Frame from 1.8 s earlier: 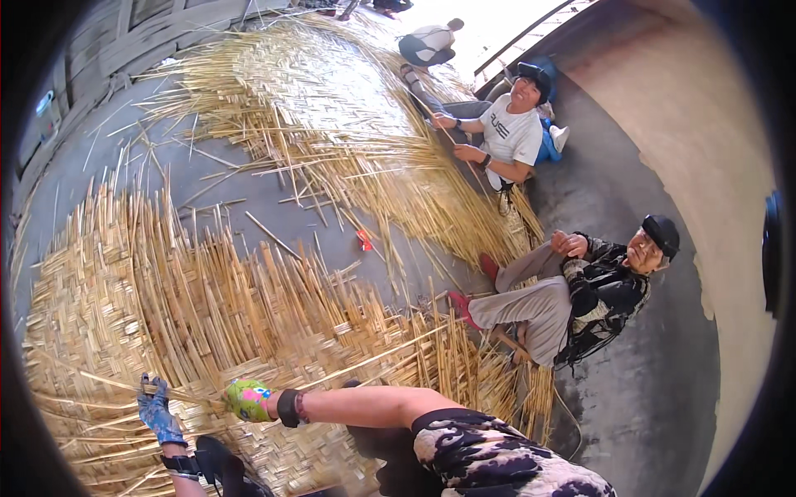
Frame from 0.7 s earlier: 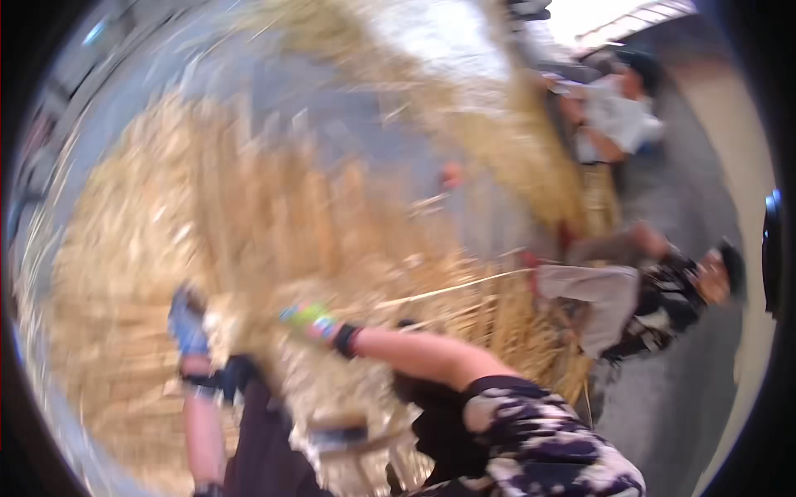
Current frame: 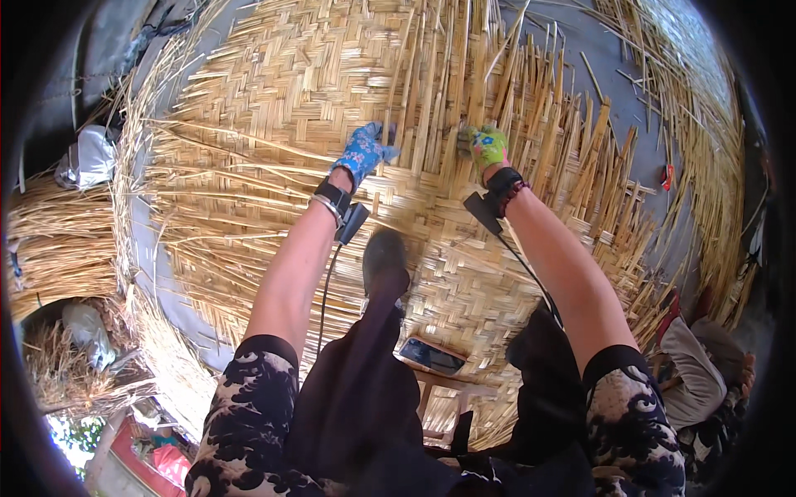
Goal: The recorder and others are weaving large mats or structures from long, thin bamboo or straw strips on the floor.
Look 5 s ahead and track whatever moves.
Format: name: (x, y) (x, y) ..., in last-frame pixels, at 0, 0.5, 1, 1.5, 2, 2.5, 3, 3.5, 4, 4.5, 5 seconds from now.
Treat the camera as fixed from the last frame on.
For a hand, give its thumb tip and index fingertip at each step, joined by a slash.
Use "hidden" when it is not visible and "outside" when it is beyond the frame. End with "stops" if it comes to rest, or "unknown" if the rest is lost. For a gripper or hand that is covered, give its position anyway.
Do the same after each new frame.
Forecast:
long thin bamboo strip: hidden hidden hidden hidden (489, 164) (485, 169) (474, 164) (480, 154) (489, 177) (482, 190) (500, 188)
left hand: (395, 148)/(392, 129) (410, 135)/(403, 129) (401, 126)/(398, 128) (422, 115)/(433, 109) (361, 133)/(356, 137) (321, 130)/(317, 142) (362, 144)/(362, 142) (364, 150)/(366, 148) (369, 147)/(371, 138) (378, 155)/(379, 145) (434, 162)/(398, 121)
right hand: (470, 129)/(464, 123) (466, 133)/(461, 127) (459, 144)/(460, 131) (461, 152)/(453, 133) (476, 158)/(482, 156) (470, 167)/(469, 165) (455, 166)/(452, 164) (460, 153)/(460, 152) (476, 169)/(477, 168) (461, 180)/(469, 177) (474, 178)/(481, 175)

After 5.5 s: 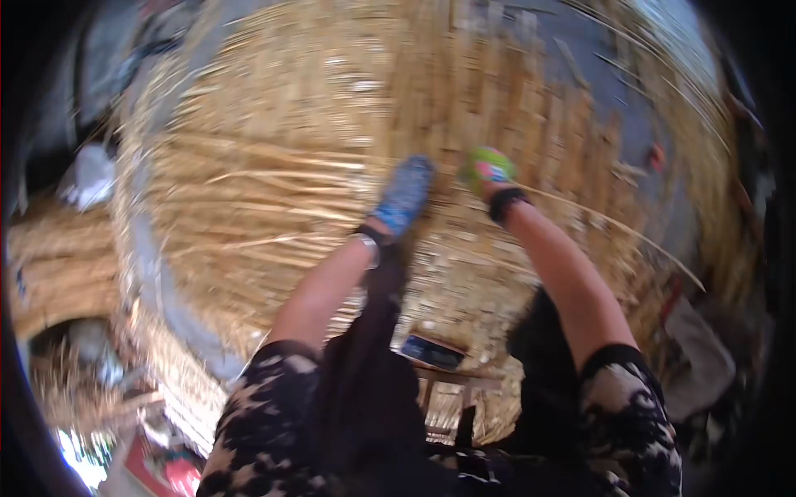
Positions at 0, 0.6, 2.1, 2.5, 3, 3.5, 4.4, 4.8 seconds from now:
long thin bamboo strip: (479, 175) (492, 185) (458, 188) (458, 188) (458, 188) (484, 186) (532, 190) (514, 193)
left hand: (413, 188)/(425, 165) (383, 188)/(398, 166) (445, 156)/(438, 160) (433, 157)/(425, 160) (440, 151)/(433, 145) (458, 171)/(462, 169) (508, 181)/(516, 180) (507, 172)/(497, 172)
right hand: (459, 166)/(461, 160) (484, 178)/(492, 175) (506, 145)/(516, 133) (475, 141)/(482, 139) (499, 137)/(490, 136) (495, 164)/(490, 156) (544, 196)/(542, 193) (538, 177)/(539, 166)

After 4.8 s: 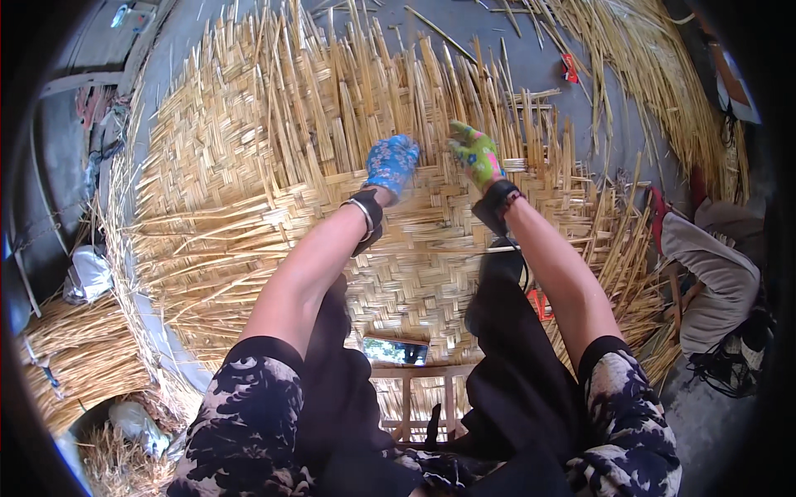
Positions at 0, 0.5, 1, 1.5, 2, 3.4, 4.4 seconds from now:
long thin bamboo strip: (433, 166) (433, 166) (433, 166) (433, 166) (434, 161) (471, 168) (479, 174)
left hand: (414, 150)/(407, 154) (413, 147)/(404, 154) (414, 147)/(404, 153) (414, 144)/(403, 153) (414, 163)/(412, 135) (458, 156)/(452, 154) (464, 161)/(463, 156)
right hand: (448, 142)/(448, 131) (449, 129)/(450, 130) (425, 143)/(435, 128) (433, 152)/(432, 142) (462, 157)/(461, 149) (500, 146)/(493, 131) (503, 155)/(504, 146)

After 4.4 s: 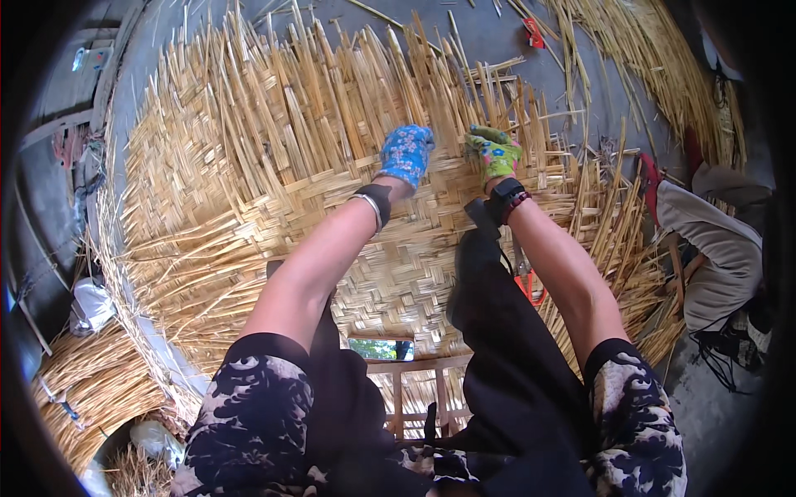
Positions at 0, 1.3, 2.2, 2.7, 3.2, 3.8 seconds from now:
long flat bamboo strip: hidden hidden (380, 229) (275, 228) (131, 233) (236, 196)
left hand: (432, 147)/(431, 142) (463, 136)/(470, 122) (352, 240)/(349, 234) (36, 298)/(33, 274) (119, 211)/(126, 195) (273, 199)/(275, 188)
right hand: (474, 137)/(475, 126) (499, 110)/(488, 121) (491, 213)/(483, 205) (227, 388)/(102, 328) (389, 232)/(396, 215) (372, 207)/(378, 203)

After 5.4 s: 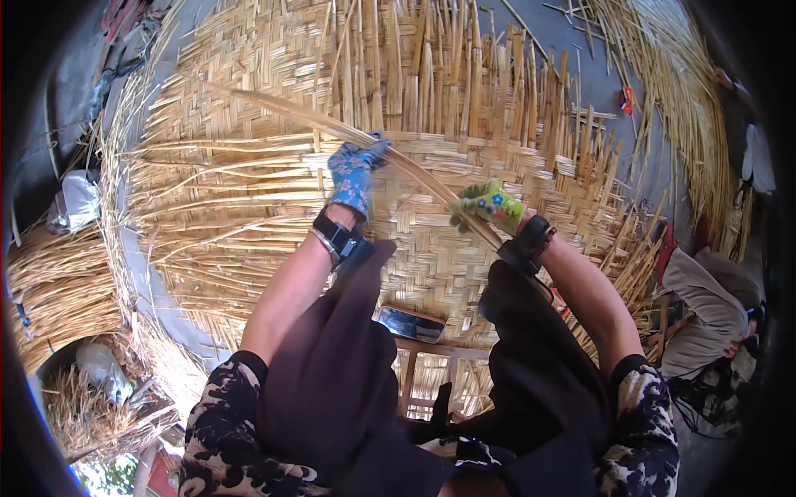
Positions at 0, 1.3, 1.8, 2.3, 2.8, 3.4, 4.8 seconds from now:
left hand: (386, 144)/(384, 138) (442, 87)/(443, 91) (436, 79)/(439, 87) (432, 96)/(440, 84) (470, 104)/(480, 100) (431, 117)/(430, 111) (510, 139)/(514, 108)
right hand: (461, 205)/(458, 211) (501, 117)/(510, 111) (488, 112)/(496, 113) (483, 116)/(494, 114) (522, 121)/(513, 106) (506, 139)/(510, 132) (529, 146)/(529, 142)

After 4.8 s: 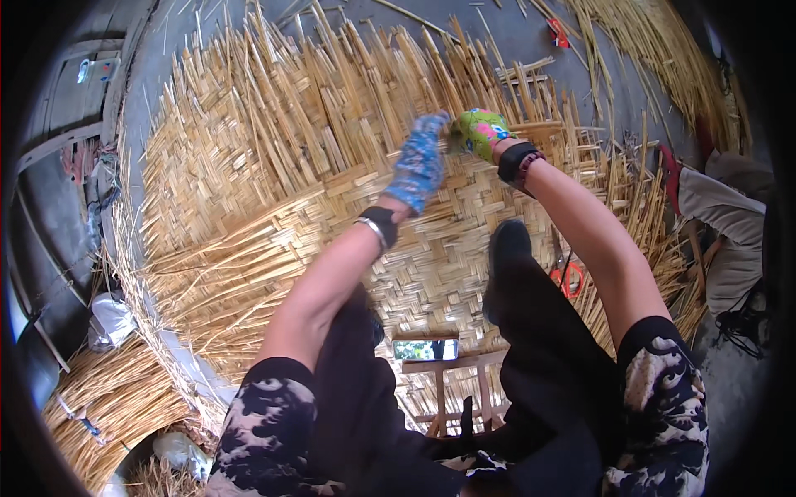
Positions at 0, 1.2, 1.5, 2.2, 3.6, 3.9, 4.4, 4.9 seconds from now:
left hand: (439, 145)/(427, 112) (469, 129)/(456, 139) (452, 134)/(444, 139) (501, 132)/(501, 107) (460, 152)/(462, 123) (436, 205)/(438, 187) (256, 213)/(269, 213) (228, 155)/(233, 141)
right hand: (466, 139)/(466, 134) (484, 108)/(475, 97) (481, 122)/(465, 108) (529, 128)/(527, 121) (503, 120)/(514, 113) (515, 124)/(531, 74) (333, 173)/(316, 169) (332, 187)/(335, 185)

